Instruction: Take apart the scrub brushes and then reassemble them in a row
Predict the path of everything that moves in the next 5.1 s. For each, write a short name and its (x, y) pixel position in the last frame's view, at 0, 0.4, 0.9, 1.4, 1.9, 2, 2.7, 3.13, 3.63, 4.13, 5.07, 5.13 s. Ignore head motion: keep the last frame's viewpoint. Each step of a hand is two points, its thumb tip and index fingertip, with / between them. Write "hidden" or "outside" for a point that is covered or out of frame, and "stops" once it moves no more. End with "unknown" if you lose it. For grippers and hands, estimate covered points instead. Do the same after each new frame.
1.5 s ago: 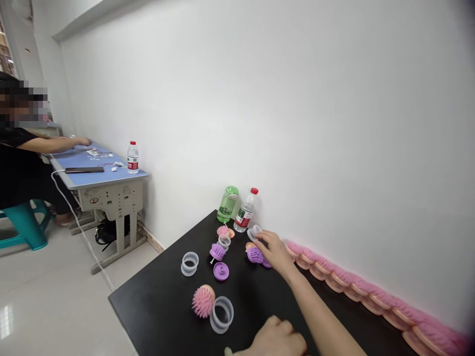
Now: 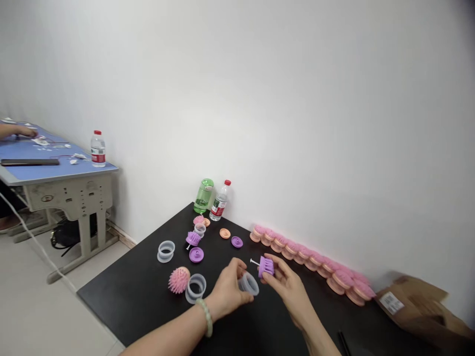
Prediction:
clear plastic brush body: (249, 285) (256, 288) (260, 294) (263, 297) (264, 298) (266, 300) (269, 294) (268, 299) (258, 300) (252, 276) (274, 301) (275, 301)
purple bristle brush head: (266, 267) (269, 296) (270, 299) (272, 304) (274, 303) (275, 307) (279, 301) (276, 301) (262, 295) (239, 270) (249, 289) (250, 290)
purple oval brush cap: (237, 241) (237, 241) (237, 241) (237, 241) (237, 241) (237, 241) (237, 241) (237, 241) (237, 241) (237, 242) (276, 308) (276, 309)
left hand: (251, 304)/(248, 273) (252, 303)/(258, 281) (260, 313)/(263, 288) (270, 316)/(266, 291) (275, 323)/(267, 292) (275, 325)/(268, 290) (271, 299)/(263, 274) (271, 294)/(264, 280) (268, 328)/(260, 292) (254, 290)/(242, 265) (269, 316)/(253, 285) (270, 319)/(255, 287)
right hand: (261, 270)/(260, 255) (266, 303)/(268, 284) (269, 307)/(269, 287) (270, 313)/(269, 293) (269, 307)/(268, 296) (272, 302)/(267, 299) (278, 301)/(271, 290) (276, 305)/(271, 289) (269, 294)/(266, 275) (235, 244)/(237, 238) (279, 320)/(275, 288) (278, 320)/(275, 291)

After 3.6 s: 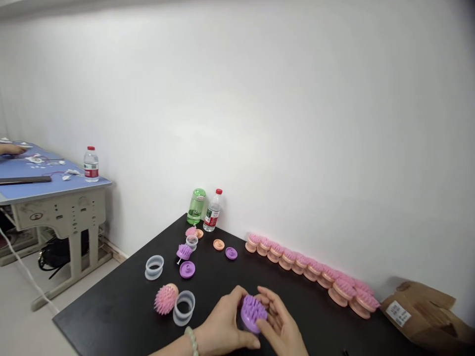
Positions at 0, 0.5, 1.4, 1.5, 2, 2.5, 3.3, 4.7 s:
clear plastic brush body: (245, 316) (242, 291) (258, 316) (259, 317) (264, 321) (264, 321) (269, 330) (296, 312)
purple bristle brush head: (254, 311) (228, 281) (245, 306) (247, 307) (252, 311) (252, 311) (255, 320) (299, 304)
purple oval brush cap: (231, 253) (231, 253) (269, 326) (269, 326) (271, 329) (271, 331) (275, 339) (291, 317)
left hand: (260, 350)/(251, 308) (245, 306)/(233, 278) (260, 335)/(245, 301) (261, 338)/(246, 303) (267, 343)/(251, 308) (269, 344)/(250, 311) outside/(260, 316) (238, 323)/(248, 292)
right hand: (260, 310)/(258, 288) (228, 256)/(231, 249) (273, 339)/(267, 303) (272, 340)/(267, 305) (269, 340)/(270, 312) (271, 343)/(269, 314) (272, 339)/(265, 321) (300, 314)/(291, 288)

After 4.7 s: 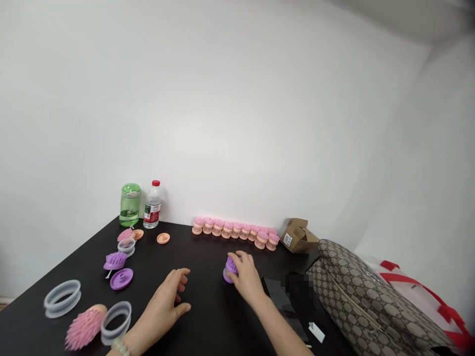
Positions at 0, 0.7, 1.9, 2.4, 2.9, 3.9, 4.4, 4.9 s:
clear plastic brush body: (230, 272) (252, 244) stops
purple bristle brush head: (232, 264) (253, 238) stops
purple oval brush cap: (228, 277) hidden (251, 248) stops
clear plastic brush body: (126, 247) (126, 247) (126, 247) (126, 247) (164, 295) (182, 286) (183, 291) (183, 292)
purple bristle brush head: (115, 261) (115, 261) (115, 261) (115, 261) (135, 249) (201, 283) (202, 286) (199, 293)
left hand: (183, 307)/(191, 275) (182, 316)/(195, 285) unknown
right hand: (235, 271)/(228, 254) (239, 249)/(242, 246) (136, 255)/(114, 254) (143, 270)/(132, 262) (133, 255)/(124, 245) (197, 292)/(202, 265) (198, 295)/(200, 274) (197, 302)/(194, 288)

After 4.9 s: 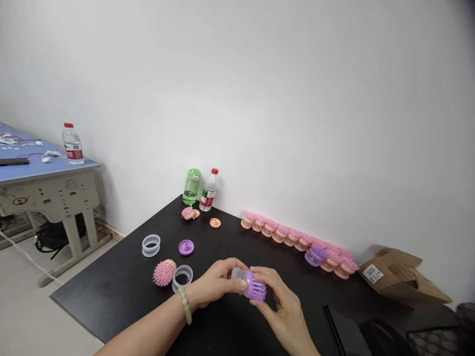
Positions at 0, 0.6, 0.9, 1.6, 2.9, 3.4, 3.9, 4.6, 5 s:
clear plastic brush body: (240, 280) (235, 288) (240, 284) (246, 277) (239, 280) (263, 293) (246, 272) (249, 287) (250, 286)
purple bristle brush head: (256, 288) (249, 296) (256, 287) (260, 281) (251, 276) (243, 283) (229, 266) (239, 277) (238, 275)
purple oval brush cap: (186, 247) (186, 247) (186, 247) (186, 247) (186, 247) (186, 247) (210, 263) (255, 292) (259, 292)
left hand: (252, 285)/(251, 277) (241, 257)/(239, 294) (247, 266)/(245, 280) (249, 272)/(243, 271) (247, 296)/(248, 268) (261, 325)/(246, 272) (252, 288)/(240, 259) (256, 298)/(246, 274) (258, 293)/(247, 276)
right hand: (252, 295)/(251, 281) (260, 303)/(243, 300) (251, 292)/(255, 275) (256, 280)/(259, 268) (259, 272)/(258, 259) (186, 261)/(187, 241) unknown

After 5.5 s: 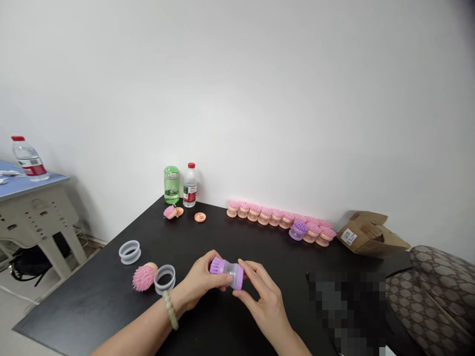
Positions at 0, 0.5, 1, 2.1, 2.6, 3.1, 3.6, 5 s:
clear plastic brush body: (231, 274) (229, 279) (226, 284) (231, 280) (230, 280) (229, 283) (237, 280) (230, 270)
purple bristle brush head: (217, 267) (216, 271) (215, 286) (217, 274) (217, 275) (216, 276) (224, 275) (221, 268)
left hand: (236, 277)/(223, 269) (234, 269)/(225, 275) (229, 262)/(231, 290) (232, 265)/(228, 276) (233, 266)/(228, 278) (233, 267)/(228, 280) (240, 293)/(231, 267) (222, 279)/(227, 261)
right hand: (237, 285)/(237, 261) (243, 285)/(233, 268) (248, 292)/(227, 291) (237, 295)/(238, 270) (235, 298)/(237, 268) (234, 298)/(234, 271) (239, 268)/(233, 279) unknown

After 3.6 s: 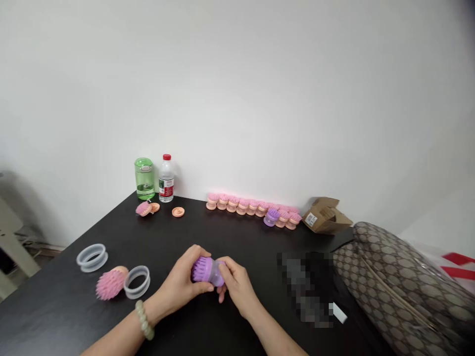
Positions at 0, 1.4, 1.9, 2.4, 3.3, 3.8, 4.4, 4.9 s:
clear plastic brush body: (215, 272) (208, 263) (209, 265) (208, 261) (217, 264) (253, 219) (261, 217) (261, 217)
purple bristle brush head: (202, 270) (198, 262) (199, 264) (195, 258) (207, 261) (255, 214) (263, 212) (263, 212)
purple oval brush cap: (221, 276) (213, 264) (213, 266) (213, 263) (222, 266) (250, 222) (259, 221) (259, 221)
left hand: (218, 284)/(210, 260) (200, 273)/(205, 255) (200, 274)/(207, 256) (206, 272)/(202, 251) (208, 276)/(205, 243) (199, 273)/(206, 246) (200, 272)/(207, 248) (200, 267)/(204, 247)

